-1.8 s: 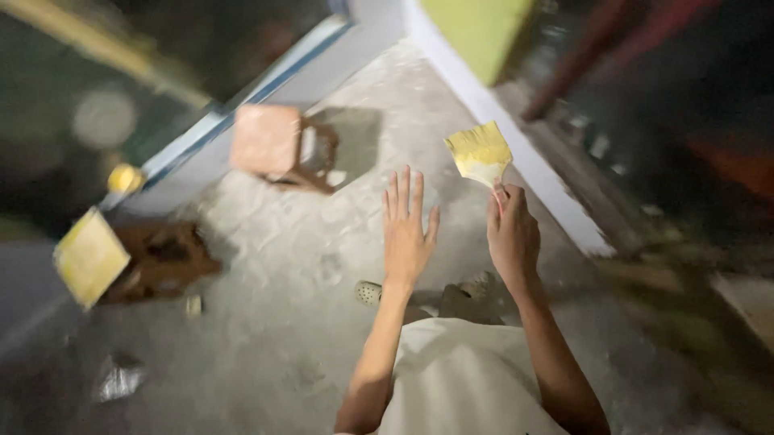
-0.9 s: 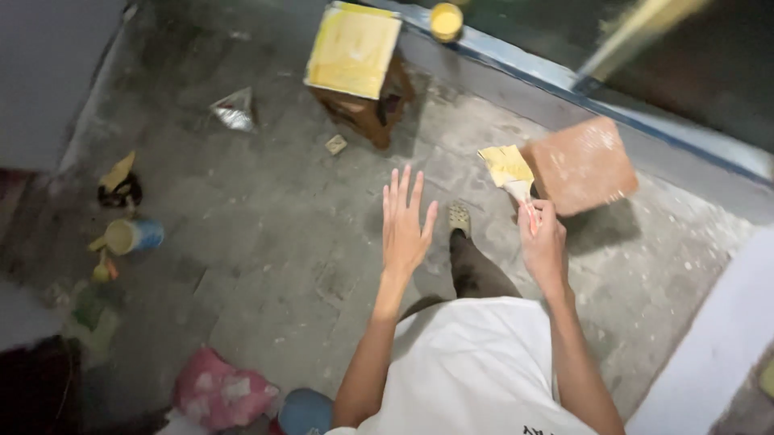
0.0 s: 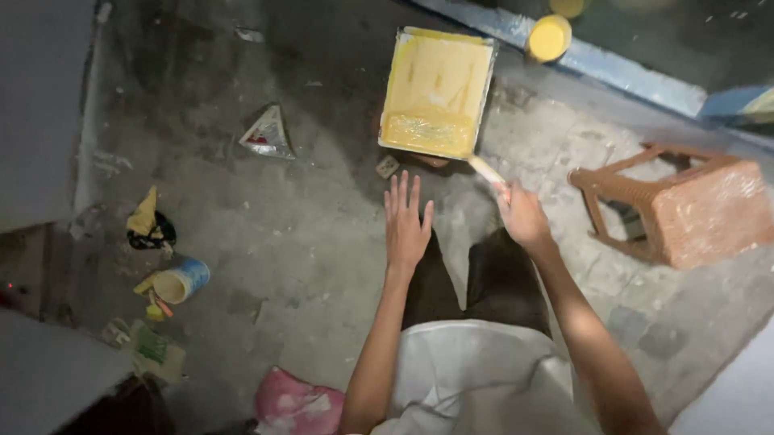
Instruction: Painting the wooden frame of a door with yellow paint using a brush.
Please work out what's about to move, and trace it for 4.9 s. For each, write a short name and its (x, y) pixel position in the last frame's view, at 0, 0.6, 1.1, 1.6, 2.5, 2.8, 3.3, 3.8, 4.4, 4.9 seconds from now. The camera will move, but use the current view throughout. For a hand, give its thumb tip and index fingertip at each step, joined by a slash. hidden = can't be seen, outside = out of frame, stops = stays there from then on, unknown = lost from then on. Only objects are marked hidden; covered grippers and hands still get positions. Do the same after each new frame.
wide paintbrush with orange handle: (486, 170) (444, 149) (441, 148) (445, 147) (472, 158) (529, 194) outside outside outside outside
left hand: (431, 203)/(414, 175) (426, 188)/(409, 166) (427, 184)/(411, 164) (427, 180)/(411, 160) (430, 186)/(419, 157) (474, 193)/(477, 157) (644, 393)/(697, 373) outside outside outside
right hand: (498, 191)/(507, 188) (451, 160)/(458, 160) (448, 167)/(446, 161) (454, 162)/(455, 159) (481, 179)/(477, 184) (525, 227)/(511, 223) outside outside outside outside

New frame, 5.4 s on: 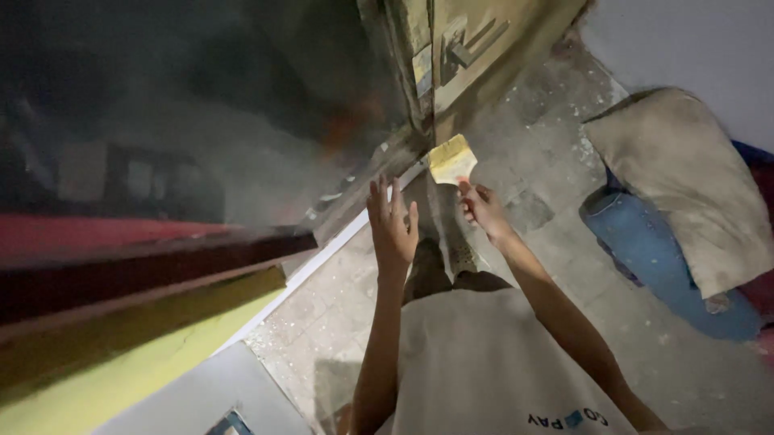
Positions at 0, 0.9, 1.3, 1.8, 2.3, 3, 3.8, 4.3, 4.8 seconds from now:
wide paintbrush with orange handle: (455, 166) (439, 136) (438, 126) (443, 138) (444, 138) (440, 140) (436, 135) (433, 143) (430, 134)
left hand: (413, 203)/(395, 178) (407, 179)/(392, 149) (406, 174)/(388, 147) (404, 172)/(387, 144) (410, 174)/(392, 146) (412, 177)/(396, 150) (410, 173)/(395, 150) (408, 182)/(392, 155) (405, 177)/(387, 149)
right hand: (465, 184)/(461, 196) (446, 142)/(445, 160) (447, 145)/(440, 158) (456, 158)/(450, 172) (450, 150)/(446, 167) (448, 147)/(447, 160) (447, 153)/(443, 167) (442, 154)/(440, 167) (441, 152)/(437, 159)

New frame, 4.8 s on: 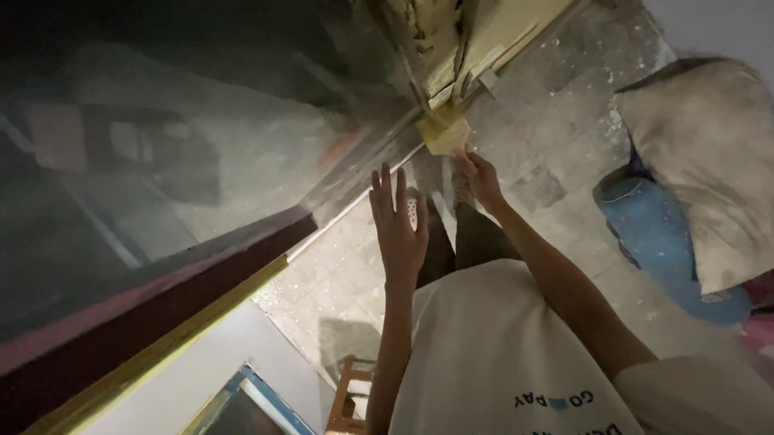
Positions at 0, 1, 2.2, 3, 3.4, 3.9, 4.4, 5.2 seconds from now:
wide paintbrush with orange handle: (446, 134) (441, 127) (481, 164) (441, 174) (465, 148) (493, 135) (462, 120) (448, 170)
left hand: (421, 198)/(402, 168) (419, 192)/(395, 164) (412, 222)/(384, 190) (414, 232)/(387, 200) (414, 232)/(386, 198) (422, 232)/(393, 198) (424, 234)/(395, 197) (414, 239)/(386, 205)
right hand: (459, 155)/(454, 161) (449, 128)/(450, 148) (517, 228)/(534, 195) (466, 217)/(461, 181) (500, 211)/(500, 166) (551, 217)/(564, 158) (503, 206)/(511, 169) (481, 215)/(474, 205)

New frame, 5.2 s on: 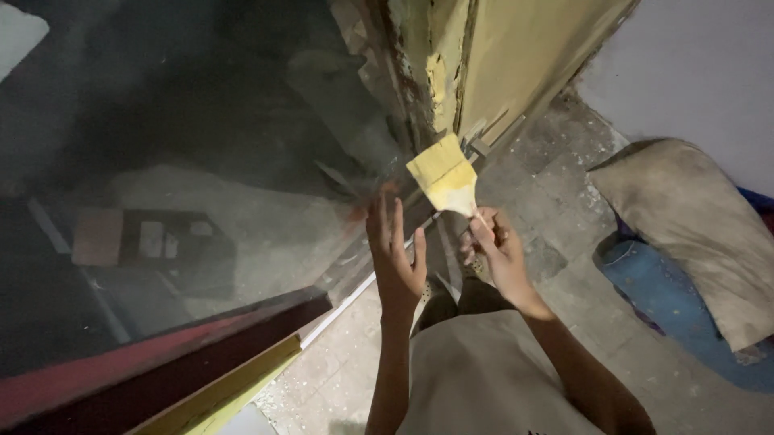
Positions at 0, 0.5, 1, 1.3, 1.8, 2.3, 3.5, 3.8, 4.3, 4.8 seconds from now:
wide paintbrush with orange handle: (449, 184) (455, 161) (467, 108) (471, 95) (453, 134) (444, 187) (438, 94) (412, 134) (414, 151) (422, 74)
left hand: (419, 229)/(397, 196) (415, 229)/(392, 198) (412, 229)/(387, 201) (414, 231)/(389, 201) (410, 233)/(387, 204) (410, 232)/(388, 201) (413, 218)/(381, 184) (402, 211)/(368, 179) (390, 191)/(358, 156) (377, 170)/(344, 126)
right hand: (477, 221)/(471, 216) (467, 193)/(452, 195) (493, 153)/(465, 159) (493, 158)/(463, 162) (469, 176)/(451, 194) (460, 211)/(451, 225) (461, 148)/(446, 183) (434, 168)/(427, 194) (429, 171)/(422, 188) (446, 106)/(432, 145)

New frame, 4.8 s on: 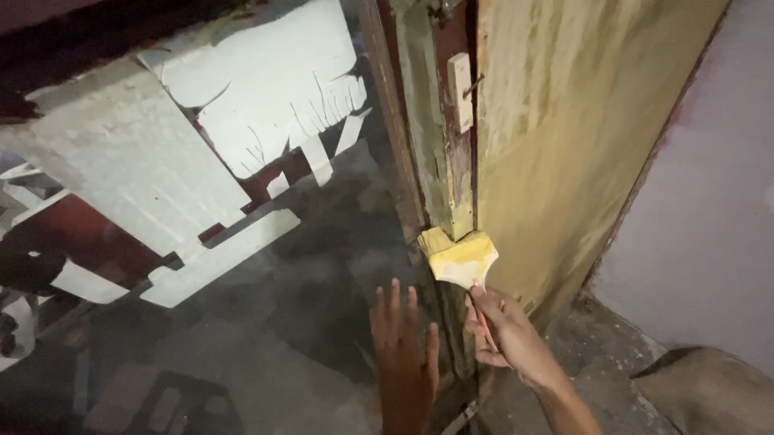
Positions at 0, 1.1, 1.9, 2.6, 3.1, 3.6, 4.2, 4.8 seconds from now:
wide paintbrush with orange handle: (462, 262) (458, 300) (467, 265) (471, 213) (473, 275) (480, 319) (469, 355) (474, 343)
left hand: (427, 322)/(407, 289) (422, 338)/(400, 305) (423, 338)/(405, 306) (431, 331)/(414, 297) (434, 347)/(414, 314) (447, 356)/(427, 321) (431, 376)/(407, 343) (429, 390)/(409, 361)
right hand: (478, 283)/(469, 310) (475, 325)/(469, 346) (482, 287)/(476, 319) (488, 251)/(477, 285) (490, 309)/(484, 342) (492, 346)/(488, 370) (480, 376)/(480, 394) (485, 369)/(484, 387)

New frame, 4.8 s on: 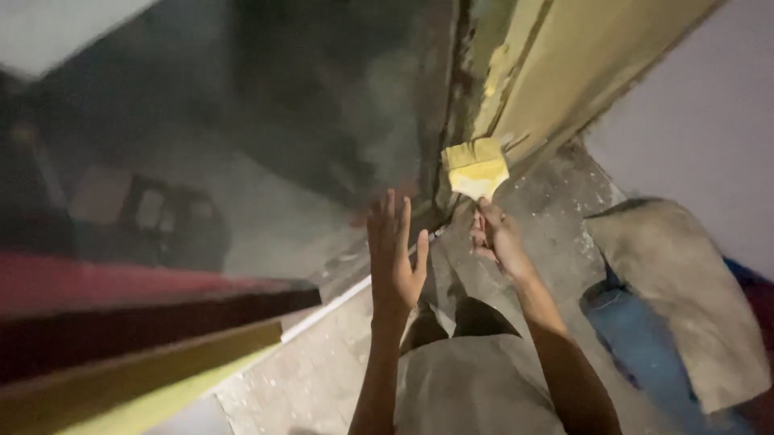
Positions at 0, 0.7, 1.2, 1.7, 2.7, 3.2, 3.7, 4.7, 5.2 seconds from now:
wide paintbrush with orange handle: (476, 174) (387, 242) outside outside outside outside outside outside outside
left hand: (425, 231)/(405, 197) (377, 336)/(334, 330) outside outside outside outside outside outside outside
right hand: (484, 204)/(476, 221) (415, 270)/(417, 266) outside outside outside outside outside outside outside

